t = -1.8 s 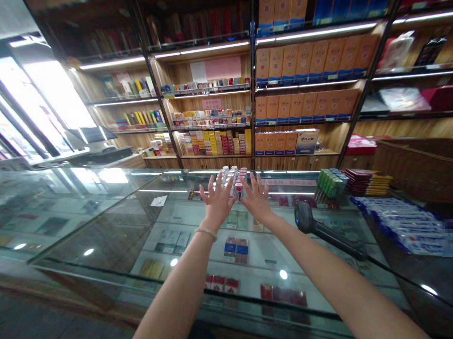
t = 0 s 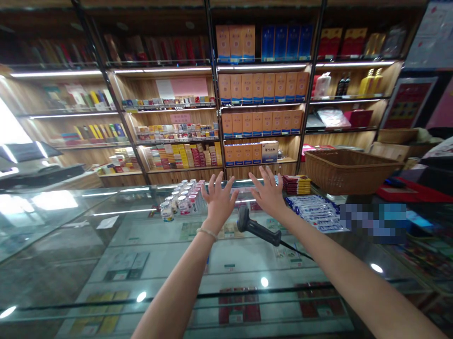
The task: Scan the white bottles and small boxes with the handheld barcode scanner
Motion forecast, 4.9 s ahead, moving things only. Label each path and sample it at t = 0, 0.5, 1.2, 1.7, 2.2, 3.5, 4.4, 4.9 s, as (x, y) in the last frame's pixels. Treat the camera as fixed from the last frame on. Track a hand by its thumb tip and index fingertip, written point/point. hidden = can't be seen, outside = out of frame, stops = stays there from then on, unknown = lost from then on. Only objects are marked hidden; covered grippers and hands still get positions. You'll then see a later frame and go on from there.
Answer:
right hand: (252, 189)/(250, 175) (263, 190)/(261, 177) (267, 199)/(264, 187) (279, 191)/(278, 179) (280, 190)/(279, 178) (277, 193)/(275, 180) (280, 190)/(277, 186) (280, 191)/(278, 189)

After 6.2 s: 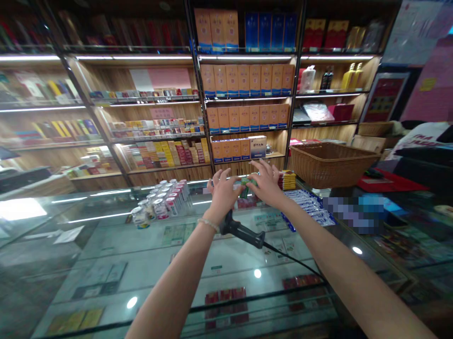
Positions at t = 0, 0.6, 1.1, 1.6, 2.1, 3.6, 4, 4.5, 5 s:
black handheld barcode scanner: (242, 232) (242, 232) (242, 232) (242, 232) (242, 232) (242, 232) (236, 226) (238, 221) (228, 226)
small green gum pack: (245, 182) (225, 194) (224, 194) (222, 199) (223, 201) (214, 200) (213, 200) stops
left hand: (241, 186)/(241, 180) (218, 204)/(218, 200) (212, 202)/(212, 198) (210, 202)/(210, 200) (211, 202)/(212, 204) (205, 208)/(204, 204) (204, 208)/(202, 204) stops
right hand: (248, 182)/(247, 181) (232, 188)/(231, 186) (235, 196)/(234, 193) (233, 201)/(232, 190) (235, 203)/(231, 196) (222, 226)/(233, 200) (223, 241)/(235, 211) (235, 230)/(237, 218) (222, 243)/(223, 221)

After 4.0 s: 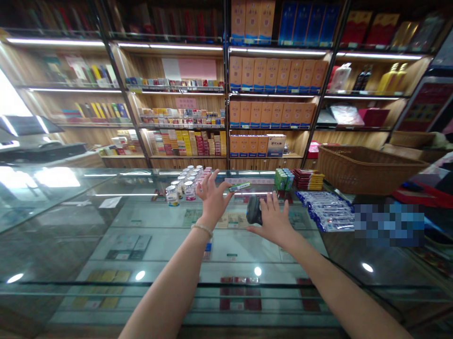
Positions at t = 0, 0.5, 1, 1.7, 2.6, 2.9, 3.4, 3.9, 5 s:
left hand: (232, 193)/(231, 188) (231, 194)/(230, 189) (230, 193)/(228, 189) (230, 193)/(229, 189) (230, 192)/(229, 188) (232, 192)/(230, 188) (233, 193)/(232, 188) (235, 193)/(233, 188) (240, 199)/(239, 197)
right hand: (248, 226)/(261, 200) (261, 218)/(262, 207) (251, 227)/(252, 206) (250, 229)/(252, 212) (260, 218)/(261, 205) (257, 222)/(259, 207) (254, 229)/(259, 213) (253, 190)/(252, 178) (249, 189)/(249, 185)

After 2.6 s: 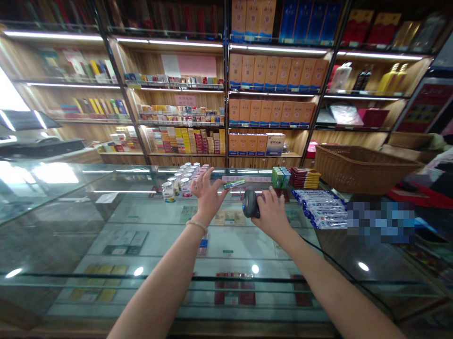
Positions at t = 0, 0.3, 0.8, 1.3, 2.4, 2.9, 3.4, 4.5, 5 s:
black handheld barcode scanner: (256, 208) (255, 211) (254, 214) (257, 221) stops
small green gum pack: (234, 184) (235, 184) (237, 184) (238, 185) (240, 188) (230, 180) (216, 186) (214, 185) (213, 180)
left hand: (226, 190)/(225, 185) (227, 190)/(226, 186) (228, 190)/(227, 186) (230, 190)/(229, 186) (236, 197)/(235, 195) (224, 186)/(225, 177) (211, 189)/(213, 185) (208, 190)/(214, 181) (210, 195)/(214, 184)
right hand: (255, 215)/(256, 202) (252, 219)/(254, 204) (248, 226)/(254, 211) (248, 188)/(248, 176) (244, 187)/(244, 183) (233, 181)/(234, 179) (217, 187)/(219, 186) (215, 185)/(217, 183) (215, 179)/(216, 180)

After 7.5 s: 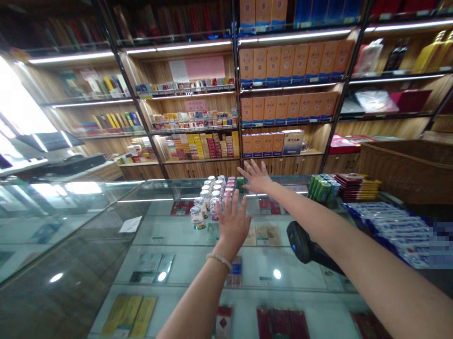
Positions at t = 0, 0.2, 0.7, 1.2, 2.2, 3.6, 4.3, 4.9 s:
small green gum pack: (321, 191) (321, 191) (321, 191) (321, 191) (321, 191) (321, 191) (320, 186) (299, 198)
left hand: (250, 216)/(246, 197) (250, 215)/(246, 196) (251, 213)/(248, 195) (255, 213)/(251, 193) (295, 198)/(289, 180) (286, 200)/(282, 186) (290, 201)/(284, 187) (297, 208)/(289, 193)
right hand: (243, 186)/(238, 168) (244, 189)/(240, 171) (253, 190)/(248, 172) (269, 199)/(262, 179) (321, 201)/(313, 183) (330, 189)/(326, 181) (319, 186)/(321, 184) (306, 189)/(311, 191)

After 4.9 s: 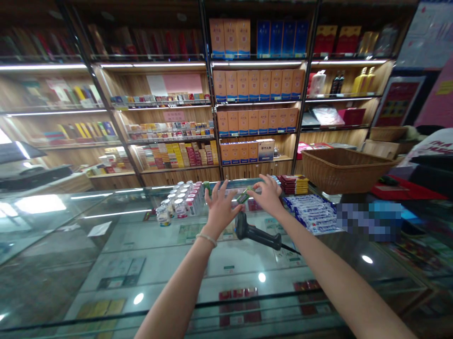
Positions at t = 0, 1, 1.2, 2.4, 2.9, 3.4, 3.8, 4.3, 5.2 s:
black handheld barcode scanner: (256, 234) (256, 234) (256, 234) (253, 231) (254, 224) (249, 226) (251, 225) (256, 223) (262, 231)
small green gum pack: (243, 197) (241, 205) (242, 205) hidden (235, 202) stops
left hand: (240, 205)/(236, 193) (236, 211)/(232, 208) (236, 211)/(233, 207) unknown
right hand: (248, 189)/(252, 191) (251, 203)/(248, 198) (252, 203)/(250, 199) (247, 245)/(254, 225) (256, 232)/(256, 226) (252, 236)/(252, 228) (253, 234)/(253, 227) (258, 229)/(257, 219) (246, 211)/(252, 203)

